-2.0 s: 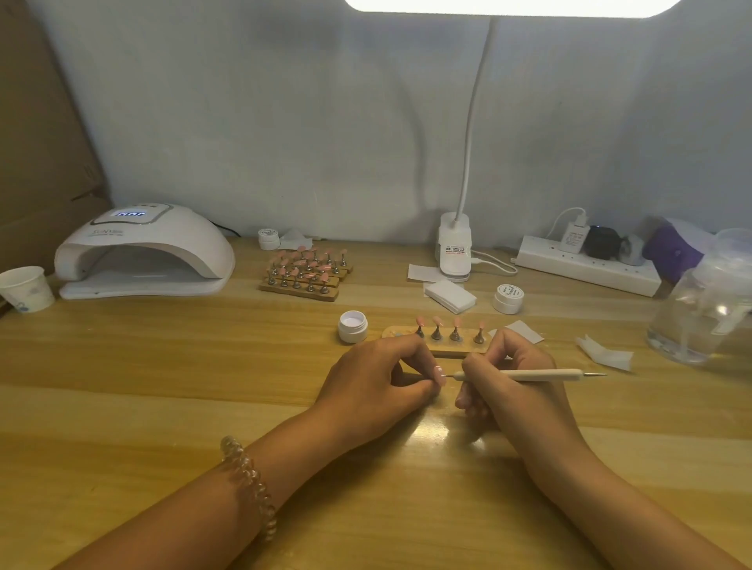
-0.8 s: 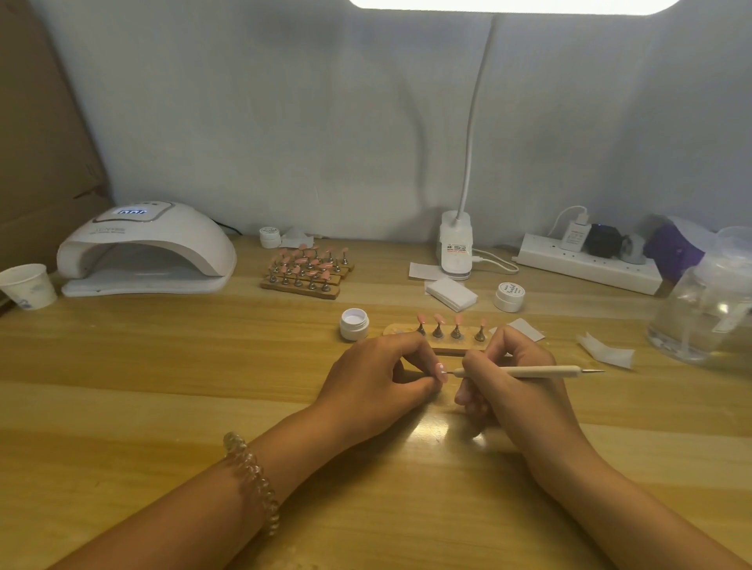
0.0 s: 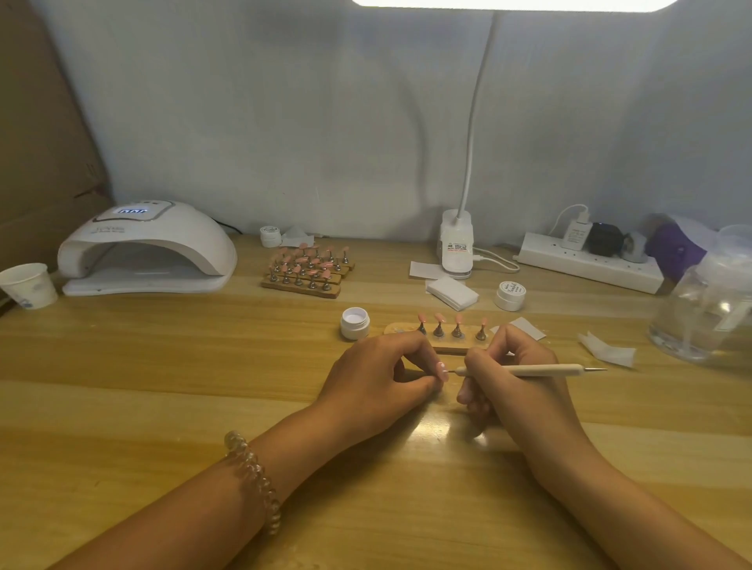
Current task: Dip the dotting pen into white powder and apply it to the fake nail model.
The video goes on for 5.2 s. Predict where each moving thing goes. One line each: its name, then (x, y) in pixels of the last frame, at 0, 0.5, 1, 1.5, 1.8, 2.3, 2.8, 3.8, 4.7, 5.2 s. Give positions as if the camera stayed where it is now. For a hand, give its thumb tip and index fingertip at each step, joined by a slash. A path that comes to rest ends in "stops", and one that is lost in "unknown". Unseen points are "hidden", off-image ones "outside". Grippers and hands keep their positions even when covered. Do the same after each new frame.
white dotting pen: (526, 370) (543, 367) (528, 370) (528, 370) (530, 370) (556, 370) (543, 373) (528, 370) stops
right hand: (466, 363)/(483, 372) (480, 343)/(496, 366) (466, 349)/(483, 370) (466, 347)/(484, 369) (467, 343)/(484, 368) (496, 330)/(509, 358) (470, 343)/(491, 365) (466, 364)/(484, 373) stops

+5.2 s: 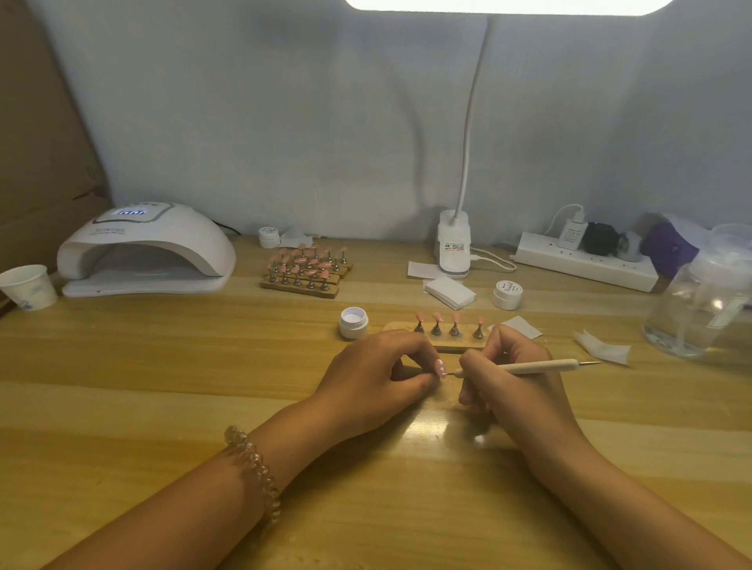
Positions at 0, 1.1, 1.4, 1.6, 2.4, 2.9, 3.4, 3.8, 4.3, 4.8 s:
white dotting pen: (523, 368) (530, 367) (530, 367) (527, 367) (529, 366) (545, 362) (561, 346) (526, 351) (515, 349) (495, 353)
pink fake nail on metal stand: (439, 368) (440, 368) (443, 371) (442, 371) (442, 370) (436, 365) (425, 354) (413, 342) stops
left hand: (438, 380)/(442, 375) (439, 379)/(442, 374) (440, 380)/(442, 377) (440, 379)/(443, 376) (440, 379)/(442, 378) (438, 374)/(437, 370) (424, 363)/(427, 359) (413, 350)/(416, 347) stops
right hand: (462, 364)/(480, 372) (468, 359)/(484, 369) (466, 349)/(483, 366) (465, 352)/(481, 367) (466, 348)/(482, 365) (484, 336)/(502, 359) (534, 303)/(524, 316) (487, 345)/(503, 323) (484, 345)/(509, 319) (481, 363)/(493, 329)

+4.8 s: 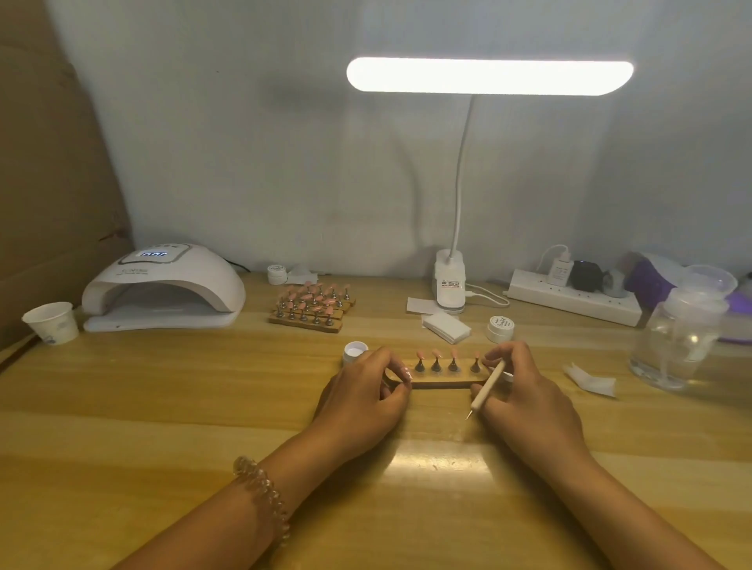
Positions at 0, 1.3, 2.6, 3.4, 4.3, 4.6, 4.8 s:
white dotting pen: (489, 385) (488, 385) (486, 382) (539, 366) (467, 390) stops
small open jar of white powder: (355, 353) (355, 353) (355, 353) (364, 360) (400, 394) stops
pink fake nail on metal stand: (407, 375) (400, 382) (404, 351) stops
pink fake nail on metal stand: (419, 363) (419, 363) (427, 397) stops
left hand: (408, 381)/(411, 379) (426, 379)/(423, 377) (433, 402)/(430, 400) (381, 372)/(363, 350) (412, 415)/(398, 382) stops
right hand: (476, 395)/(486, 362) (467, 405)/(489, 361) (476, 379)/(492, 358) (510, 340)/(500, 353) (428, 377)/(439, 391) (428, 377)/(439, 391) (434, 374)/(443, 389)

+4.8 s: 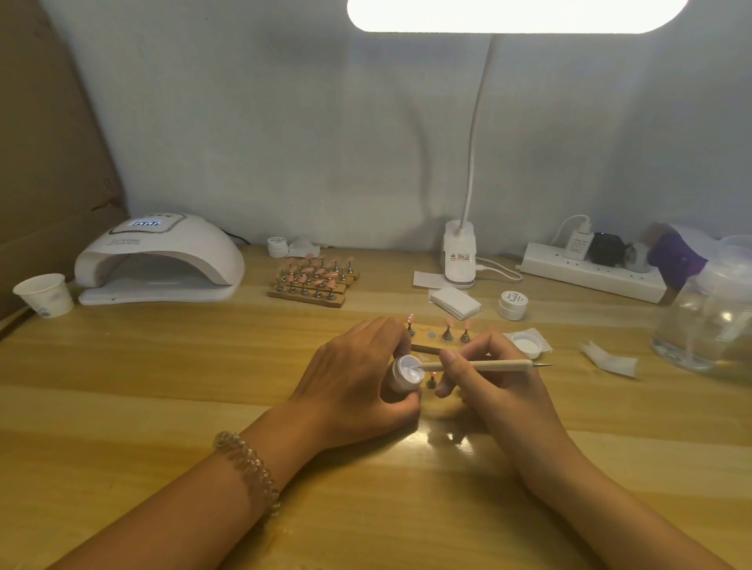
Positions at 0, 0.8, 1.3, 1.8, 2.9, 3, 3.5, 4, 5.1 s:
white dotting pen: (482, 365) (518, 354) (529, 353) (527, 366) (521, 369) stops
small open jar of white powder: (407, 373) (369, 343) stops
left hand: (420, 394)/(406, 358) (382, 354)/(375, 325) (438, 381)/(429, 372) (445, 381)/(445, 379) (444, 384)/(446, 383) stops
right hand: (442, 351)/(451, 367) (489, 327)/(465, 343) (477, 324)/(469, 340) (470, 348)/(488, 369) (466, 359)/(481, 372) stops

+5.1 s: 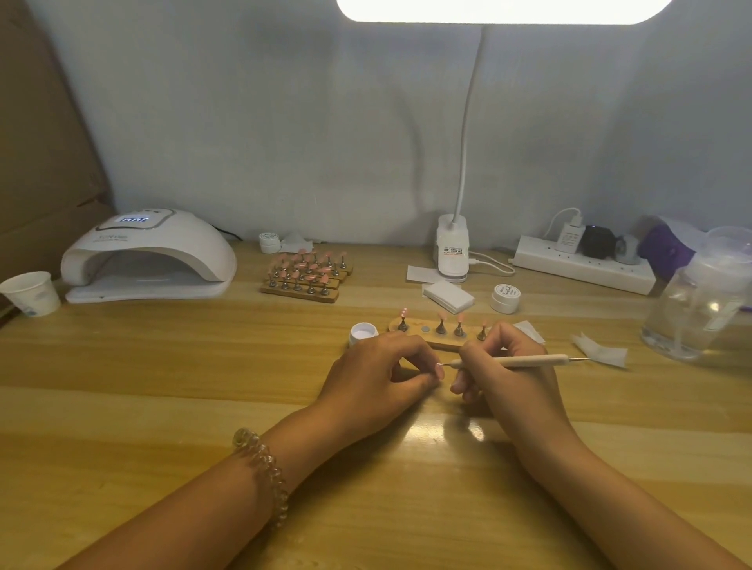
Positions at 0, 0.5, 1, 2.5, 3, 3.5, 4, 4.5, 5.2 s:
white dotting pen: (515, 361) (526, 358) (524, 364) (514, 366) (513, 366) (513, 367) (515, 365) (514, 366) (547, 358)
right hand: (460, 355)/(475, 365) (471, 336)/(481, 355) (458, 341)/(477, 359) (455, 360)/(474, 368) (457, 360)/(474, 367) (458, 359)/(475, 367) (459, 356)/(475, 368) (459, 352)/(476, 366) (494, 325)/(501, 344)

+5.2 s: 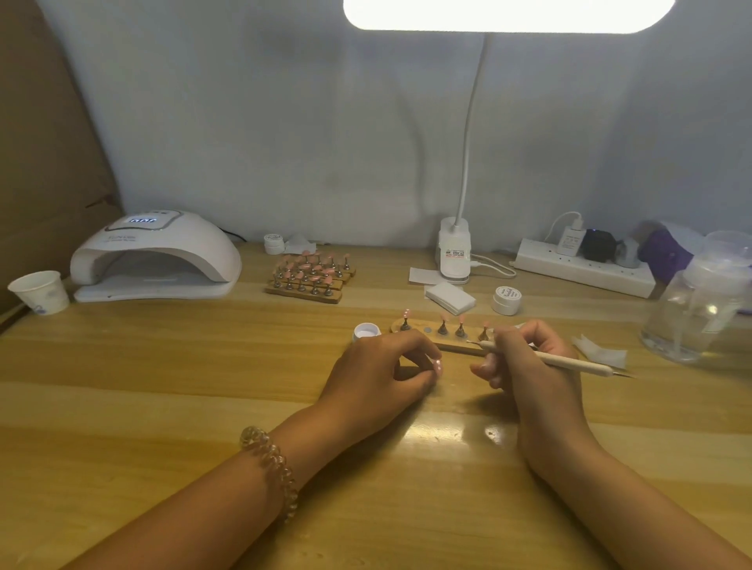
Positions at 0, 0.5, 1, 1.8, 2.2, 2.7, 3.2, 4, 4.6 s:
white dotting pen: (548, 358) (543, 361) (536, 361) (480, 378) (479, 379) (505, 368) (513, 356) (521, 359) (522, 364)
small open jar of white powder: (367, 331) (367, 331) (367, 339) (408, 376) (409, 377) (396, 354) (355, 336) stops
left hand: (435, 376)/(440, 367) (437, 371)/(436, 361) (384, 350)/(362, 329) (424, 401)/(407, 363) (425, 400)/(406, 363) (412, 376)/(393, 343) (370, 340)/(355, 325) (436, 371)/(432, 371) (437, 373)/(442, 371)
right hand: (495, 325)/(502, 344) (488, 320)/(489, 348) (479, 318)/(467, 346) (439, 354)/(460, 371) (441, 354)/(461, 372) (471, 333)/(485, 357) (475, 321)/(460, 332) (462, 334)/(472, 355) (465, 349)/(481, 365)

